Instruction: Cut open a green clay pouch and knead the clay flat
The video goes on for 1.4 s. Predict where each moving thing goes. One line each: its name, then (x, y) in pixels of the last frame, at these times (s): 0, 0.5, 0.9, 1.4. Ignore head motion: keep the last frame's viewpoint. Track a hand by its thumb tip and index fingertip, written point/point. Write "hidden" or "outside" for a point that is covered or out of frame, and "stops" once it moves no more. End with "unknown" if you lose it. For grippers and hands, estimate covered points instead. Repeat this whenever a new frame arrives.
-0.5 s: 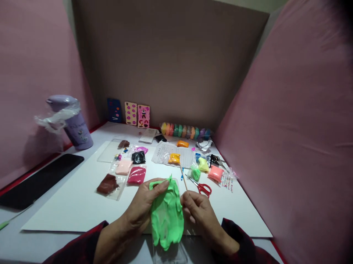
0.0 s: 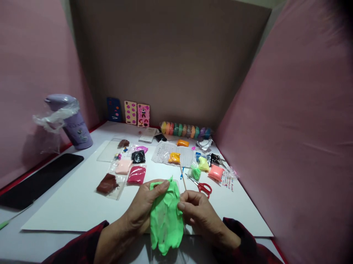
right hand: (178, 203)/(184, 208) (180, 222)/(179, 205) (174, 208)/(183, 211) (180, 228)/(178, 211)

